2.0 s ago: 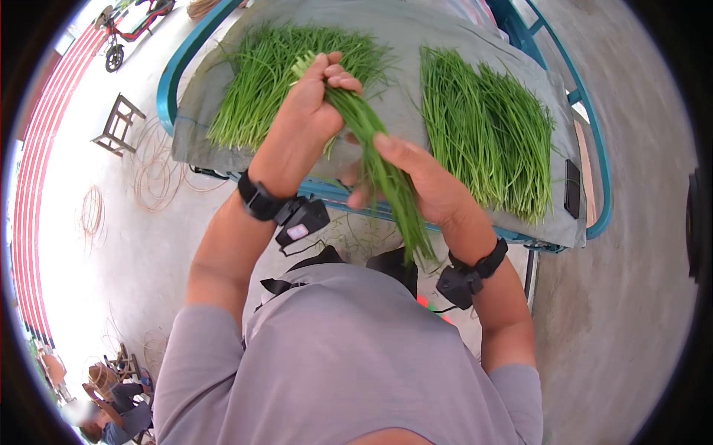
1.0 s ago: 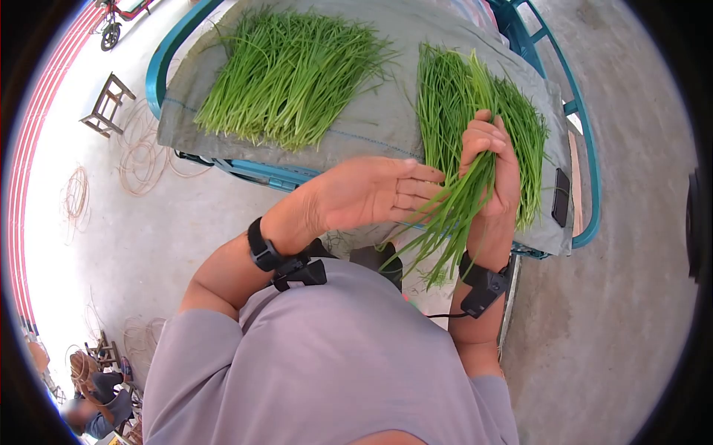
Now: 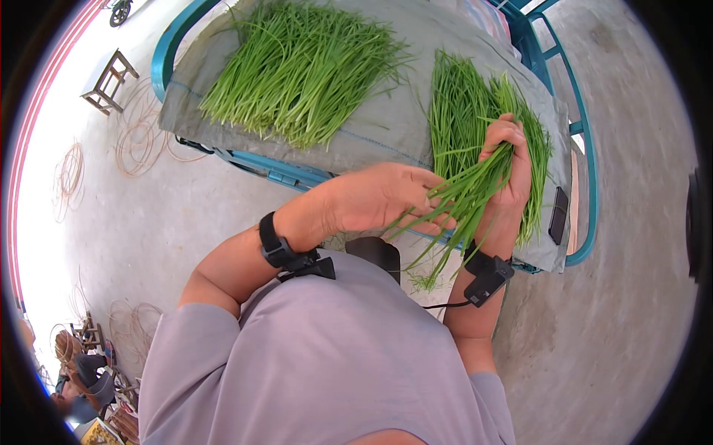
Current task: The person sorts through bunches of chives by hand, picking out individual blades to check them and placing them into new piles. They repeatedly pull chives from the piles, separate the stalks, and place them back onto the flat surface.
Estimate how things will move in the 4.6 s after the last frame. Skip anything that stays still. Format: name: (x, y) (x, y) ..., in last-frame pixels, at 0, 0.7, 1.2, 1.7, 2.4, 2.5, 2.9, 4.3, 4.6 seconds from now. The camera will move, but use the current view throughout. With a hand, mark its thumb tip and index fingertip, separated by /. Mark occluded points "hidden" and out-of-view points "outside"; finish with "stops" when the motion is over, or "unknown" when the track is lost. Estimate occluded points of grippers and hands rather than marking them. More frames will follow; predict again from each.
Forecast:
large bunch of green chives: (496, 162) (499, 165) (501, 168) (511, 179) (501, 187) (501, 188) (499, 190) (497, 174) (487, 171)
left hand: (434, 199)/(455, 197) (448, 198)/(453, 203) (443, 196)/(439, 202) (431, 208)/(434, 186) (458, 220)/(461, 212) (458, 225)/(460, 218) (457, 231)/(460, 227) (449, 168)/(488, 225) (439, 163)/(481, 217)
right hand: (522, 122)/(515, 117) (526, 124)/(519, 119) (526, 125)/(523, 119) (550, 136)/(547, 128) (542, 144)/(537, 139) (541, 145)/(537, 140) (541, 149)/(538, 144) (546, 143)/(542, 139) (534, 139)/(529, 136)

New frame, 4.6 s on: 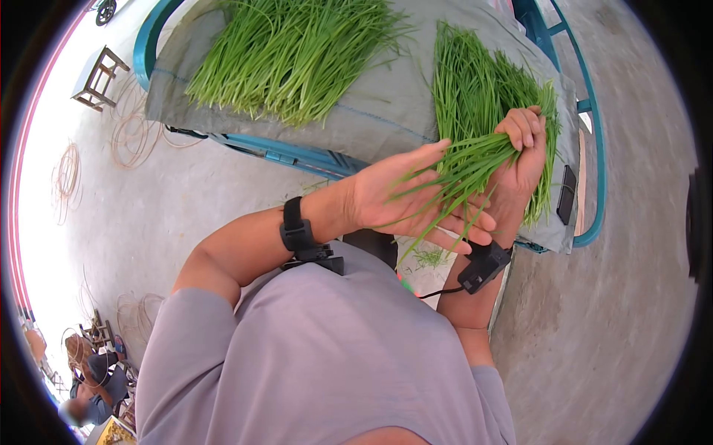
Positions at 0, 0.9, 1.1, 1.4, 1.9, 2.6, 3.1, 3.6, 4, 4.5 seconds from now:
large bunch of green chives: (497, 148) (510, 167) (511, 164) (511, 157) (534, 77) (347, 210) (369, 195) (287, 2) hidden hidden
left hand: (447, 139)/(493, 199) (424, 160)/(405, 182) (420, 141)/(401, 167) (412, 128)/(397, 160) (368, 163)/(401, 84) (335, 222)/(351, 186) (351, 215)/(353, 196) (300, 42)/(286, 14) (310, 44)/(315, 1) (413, 181)/(414, 176)
right hand: (547, 116)/(542, 112) (569, 152)/(567, 149) (570, 153)/(565, 149) (577, 150)/(573, 143) (523, 115)/(503, 111) (388, 234)/(386, 219) (402, 206)/(394, 172) (490, 170)/(513, 127) (484, 185)/(492, 172) (455, 182)/(462, 183)

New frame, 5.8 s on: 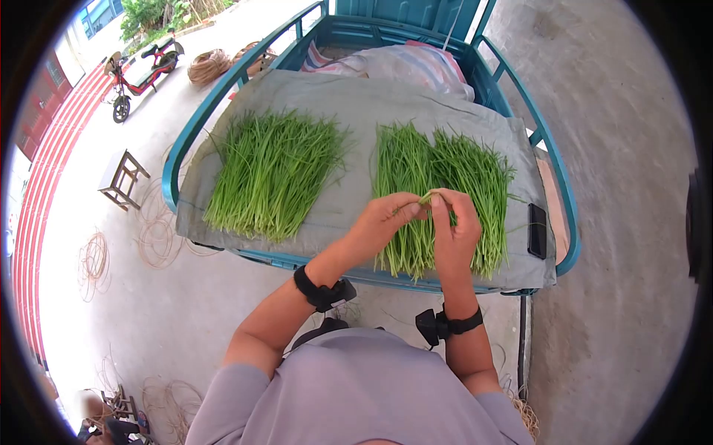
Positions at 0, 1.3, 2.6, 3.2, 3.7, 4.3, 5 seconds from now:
small bunch of green chives: (410, 209) (372, 233) (201, 280) (300, 272) (338, 272) (304, 264) (275, 259)
single chive stalk: hidden hidden hidden (382, 252) (364, 263) (334, 264) (302, 252)
left hand: (418, 208)/(424, 210) (358, 185)/(373, 178) (180, 244)/(194, 233) (314, 255)/(322, 254) (360, 260)/(370, 271) (285, 227)/(295, 228) (245, 223)/(251, 222)
right hand: (434, 203)/(435, 196) (381, 244)/(377, 249) (391, 274)/(390, 260) (409, 250)/(410, 242) (374, 257)/(371, 252) (370, 283)/(369, 299) (437, 294)/(434, 296)

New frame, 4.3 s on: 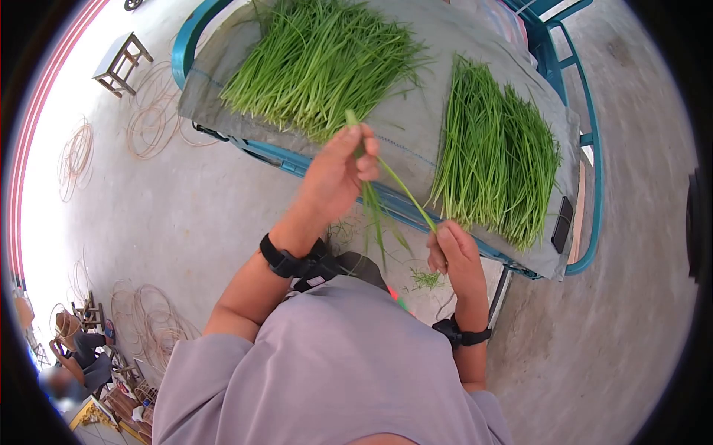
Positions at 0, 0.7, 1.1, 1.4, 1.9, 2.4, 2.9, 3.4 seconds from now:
small bunch of green chives: (367, 184) (333, 169) (366, 192) (382, 200) (368, 193) (368, 212) (392, 216) (389, 221)
single chive stalk: (408, 194) (376, 168) (397, 190) (415, 189) hidden hidden hidden hidden
left hand: (354, 127)/(368, 133) (299, 107)/(312, 108) (346, 123)/(363, 126) (379, 138)/(404, 139) (386, 144)/(401, 146) (422, 213)/(415, 208) (439, 226)/(414, 225) (430, 230)/(414, 230)
right hand: (441, 229)/(431, 246) (495, 260)/(489, 261) (451, 239)/(456, 213) (428, 217)/(417, 210) (490, 248)/(482, 237) (495, 303)/(512, 302) (452, 224)/(459, 196) (452, 197)/(470, 179)

